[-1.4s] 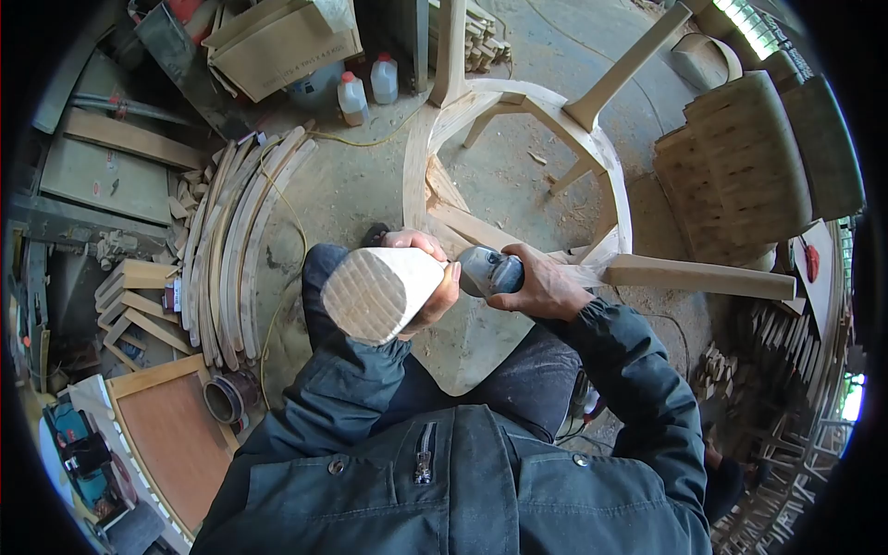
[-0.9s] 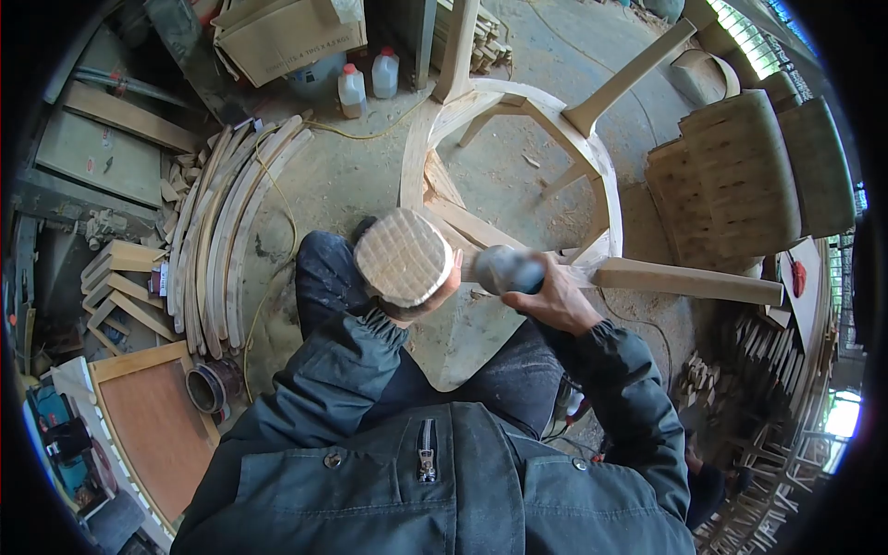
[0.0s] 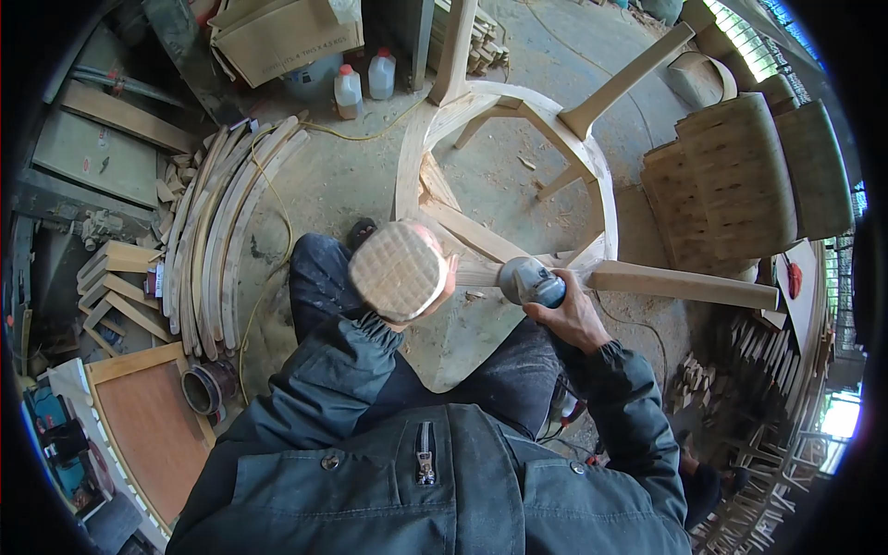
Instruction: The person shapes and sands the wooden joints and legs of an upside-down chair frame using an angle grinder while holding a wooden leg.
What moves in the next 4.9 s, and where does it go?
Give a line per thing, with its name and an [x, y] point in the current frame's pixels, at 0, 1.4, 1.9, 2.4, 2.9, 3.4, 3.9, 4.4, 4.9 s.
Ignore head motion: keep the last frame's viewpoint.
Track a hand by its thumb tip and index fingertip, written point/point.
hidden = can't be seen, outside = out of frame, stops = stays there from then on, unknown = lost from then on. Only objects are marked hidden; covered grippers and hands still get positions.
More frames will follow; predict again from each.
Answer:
grey angle grinder: [531, 283] [482, 256] [459, 230] [468, 311] [475, 289] [497, 300] [485, 289] [480, 281] [503, 280]
left hand: [441, 259]/[429, 241] [446, 263]/[423, 238] [441, 261]/[420, 237] [446, 262]/[424, 237] [446, 256]/[424, 233] [460, 331]/[465, 339] [497, 290]/[501, 299] [488, 278]/[497, 288] [514, 284]/[515, 301]
right hand: [526, 311]/[551, 274] [487, 288]/[502, 241] [461, 261]/[480, 218] [463, 345]/[491, 300] [463, 316]/[496, 277] [488, 326]/[519, 296] [479, 312]/[508, 279] [473, 303]/[502, 270] [496, 303]/[525, 276]

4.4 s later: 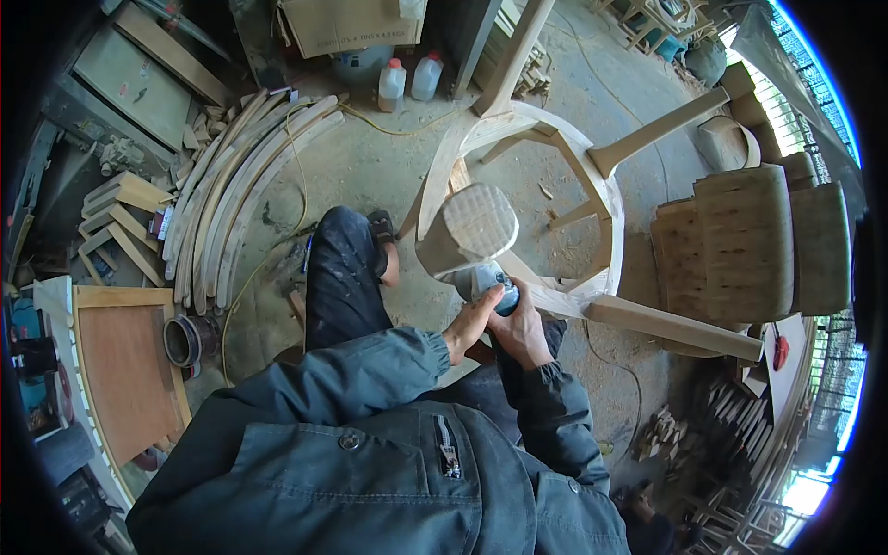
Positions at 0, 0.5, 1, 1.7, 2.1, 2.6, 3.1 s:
grey angle grinder: [490, 286] [510, 291] [576, 317] [592, 317] [577, 352] [571, 365] [604, 414]
left hand: [500, 283]/[502, 297] [521, 295]/[516, 313] [587, 322]/[569, 336] [606, 319]/[582, 338] [590, 357]/[565, 364] [514, 376]/[516, 350] [472, 281]/[448, 230]
right hand: [480, 305]/[511, 281] [501, 310]/[531, 291] [563, 329]/[583, 325] [587, 324]/[598, 328] [568, 361]/[589, 363] [542, 388]/[590, 367] [578, 427]/[610, 418]

